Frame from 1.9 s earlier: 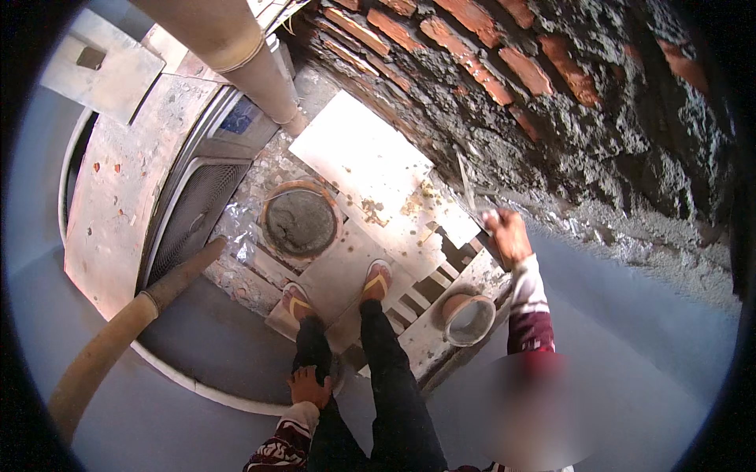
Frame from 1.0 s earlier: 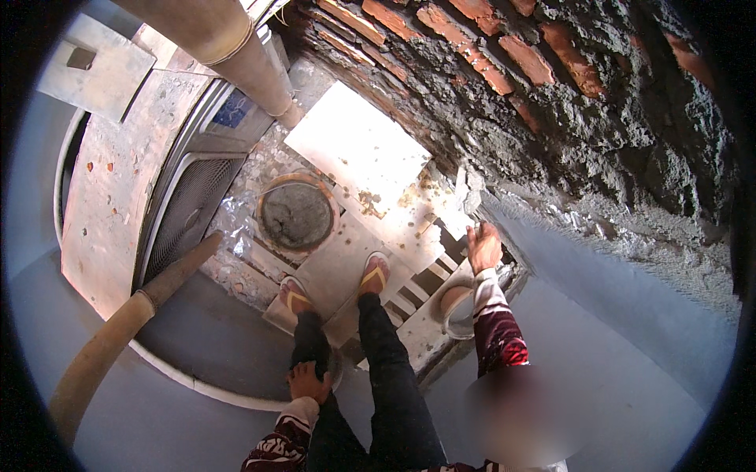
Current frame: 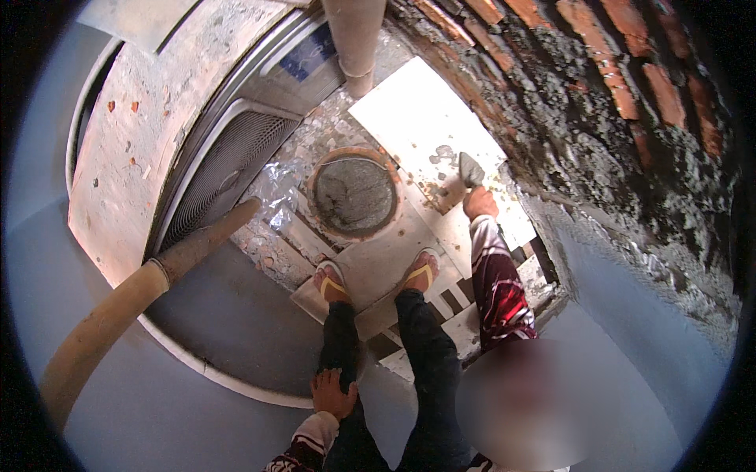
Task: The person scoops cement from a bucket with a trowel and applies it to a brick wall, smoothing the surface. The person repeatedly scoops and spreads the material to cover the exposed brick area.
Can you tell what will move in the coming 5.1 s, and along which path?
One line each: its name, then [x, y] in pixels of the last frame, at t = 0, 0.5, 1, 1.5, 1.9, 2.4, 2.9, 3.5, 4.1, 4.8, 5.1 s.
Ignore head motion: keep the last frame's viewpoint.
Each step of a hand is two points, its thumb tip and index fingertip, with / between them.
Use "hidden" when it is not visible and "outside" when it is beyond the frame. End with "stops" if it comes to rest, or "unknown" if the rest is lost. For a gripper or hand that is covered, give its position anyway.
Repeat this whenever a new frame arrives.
steel mason's trowel: [471, 178] [416, 203] [365, 222] [372, 212] [368, 220] [398, 266] [457, 223] [361, 220] [392, 244] [381, 210] [353, 219]
right hand: [471, 193]/[477, 194] [428, 229]/[433, 216] [375, 240]/[381, 240] [376, 225]/[385, 224] [382, 241]/[388, 230] [429, 291]/[430, 279] [478, 251]/[489, 242] [371, 243]/[380, 232] [414, 260]/[415, 257] [399, 208]/[403, 204] [364, 236]/[373, 226]

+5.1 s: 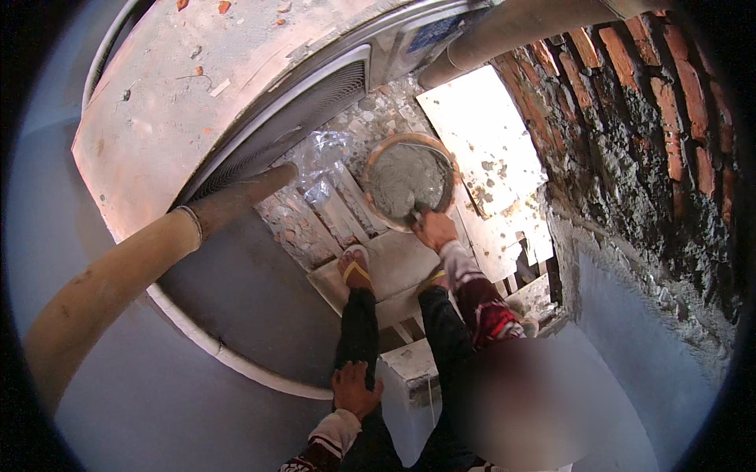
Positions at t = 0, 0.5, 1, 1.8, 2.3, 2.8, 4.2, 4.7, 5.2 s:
steel mason's trowel: [408, 206] [433, 239] [572, 207] [564, 186] [583, 202] [625, 231] [484, 266] [433, 199] [416, 205]
left hand: [378, 382]/[363, 364] [381, 382]/[366, 363] [384, 380]/[370, 362] [388, 380]/[373, 363] [382, 375]/[366, 357] [373, 363]/[358, 343] [361, 346]/[347, 332] [345, 342]/[337, 333] [341, 355]/[331, 346]
right hand: [417, 226]/[425, 218] [454, 263]/[456, 255] [579, 225]/[578, 234] [566, 208]/[573, 204] [584, 228]/[591, 232] [627, 261]/[632, 260] [503, 289]/[509, 282] [445, 229]/[450, 225] [423, 230]/[433, 221]

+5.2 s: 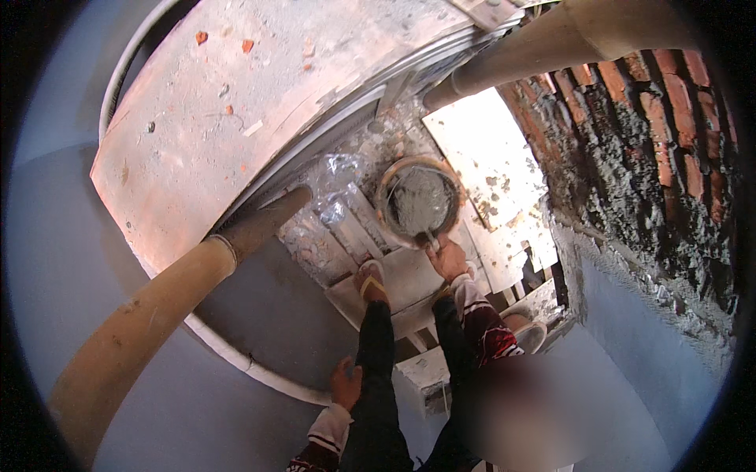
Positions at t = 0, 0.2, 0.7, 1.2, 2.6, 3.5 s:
steel mason's trowel: [421, 224] [435, 227] [556, 269] [623, 258] [644, 261] [615, 290]
left hand: [359, 367]/[349, 360] [357, 369]/[347, 360] [373, 375]/[361, 365] [384, 374]/[372, 365] [356, 370]/[343, 361] [370, 372]/[359, 363]
right hand: [428, 247]/[437, 238] [445, 253]/[453, 245] [571, 303]/[568, 298] [622, 293]/[622, 289] [636, 277]/[640, 275] [607, 314]/[612, 309]

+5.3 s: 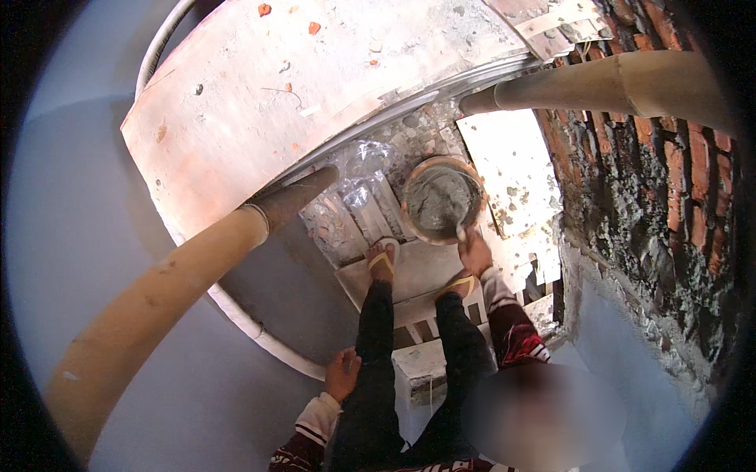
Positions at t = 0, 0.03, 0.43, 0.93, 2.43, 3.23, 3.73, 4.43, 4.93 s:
steel mason's trowel: [455, 217] [458, 214] [451, 213] [464, 202] [465, 209] [462, 228] [474, 235] [446, 324] [471, 424]
large orange cement bucket: [443, 199] [443, 199] [443, 199] [443, 199] [443, 199] [458, 205] [469, 206] [469, 339] outside
left hand: [361, 359]/[355, 350] [361, 359]/[354, 350] [365, 360]/[359, 350] [383, 355]/[377, 345] [407, 243]/[392, 234] [429, 228]/[420, 225] [445, 218]/[433, 222] [403, 329]/[401, 284] outside/[529, 451]
right hand: [465, 243]/[469, 228] [463, 234]/[466, 221] [466, 237]/[471, 226] [446, 219]/[447, 220] [473, 220]/[479, 219] [483, 241]/[468, 247] [480, 248]/[489, 248] [453, 372]/[457, 356] [474, 447]/[478, 428]

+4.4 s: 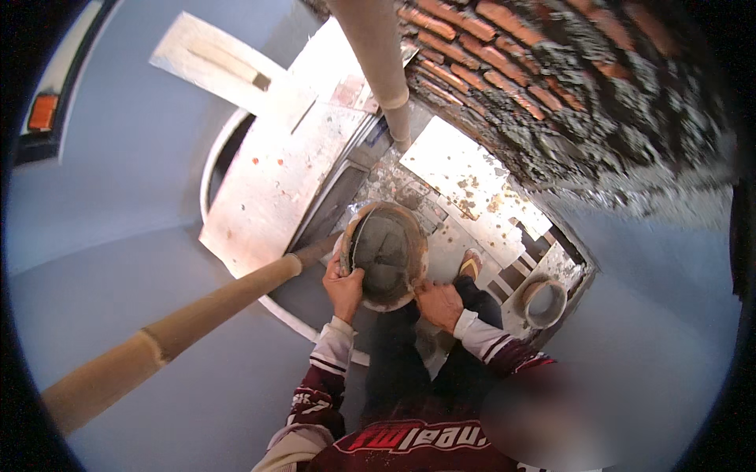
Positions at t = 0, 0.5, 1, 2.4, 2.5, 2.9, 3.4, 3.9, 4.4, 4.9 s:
steel mason's trowel: [399, 269] [396, 291] [460, 303] [468, 295] [488, 292] [501, 278] [585, 205] [574, 172] [574, 242] [514, 288]
large orange cement bucket: [384, 255] [390, 307] [406, 316] [449, 302] [458, 301] [450, 311] [435, 344] [468, 342] [521, 302] [537, 282]
left hand: [359, 268]/[348, 247] [350, 274]/[340, 237] [359, 274]/[350, 240] [393, 266]/[383, 242] [408, 270]/[400, 250] [405, 313]/[391, 294] [392, 352]/[376, 339] [403, 353]/[389, 336] [448, 288]/[434, 262] [466, 246]/[458, 214]
right hand: [422, 299]/[422, 290] [417, 314]/[425, 309] [490, 345]/[496, 334] [494, 329]/[503, 312] [512, 326]/[524, 310] [533, 299]/[533, 288] [600, 229]/[600, 229] [572, 189]/[580, 183] [593, 277]/[592, 259] [532, 314]/[533, 298]

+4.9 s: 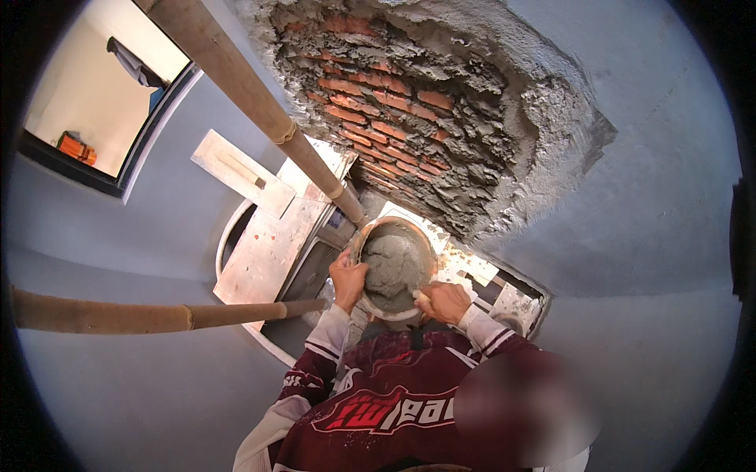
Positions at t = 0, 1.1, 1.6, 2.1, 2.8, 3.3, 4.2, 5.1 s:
steel mason's trowel: [404, 287] [380, 282] [452, 181] [369, 280] [387, 283] [394, 263] [390, 261] [378, 286]
large orange cement bucket: [393, 267] [362, 268] [344, 293] [360, 270] [369, 265] [361, 283] [365, 264] [372, 263]
left hand: [364, 263]/[360, 247] [339, 270]/[335, 257] [321, 306]/[317, 295] [339, 266]/[336, 251] [343, 260]/[338, 245] [336, 292]/[331, 280] [342, 259]/[340, 240] [351, 253]/[352, 242]
right hand: [422, 303]/[424, 294] [399, 306]/[410, 300] [466, 187]/[472, 197] [383, 289]/[389, 285] [403, 304]/[412, 293] [423, 272]/[425, 273] [414, 282]/[418, 278] [389, 304]/[398, 296]

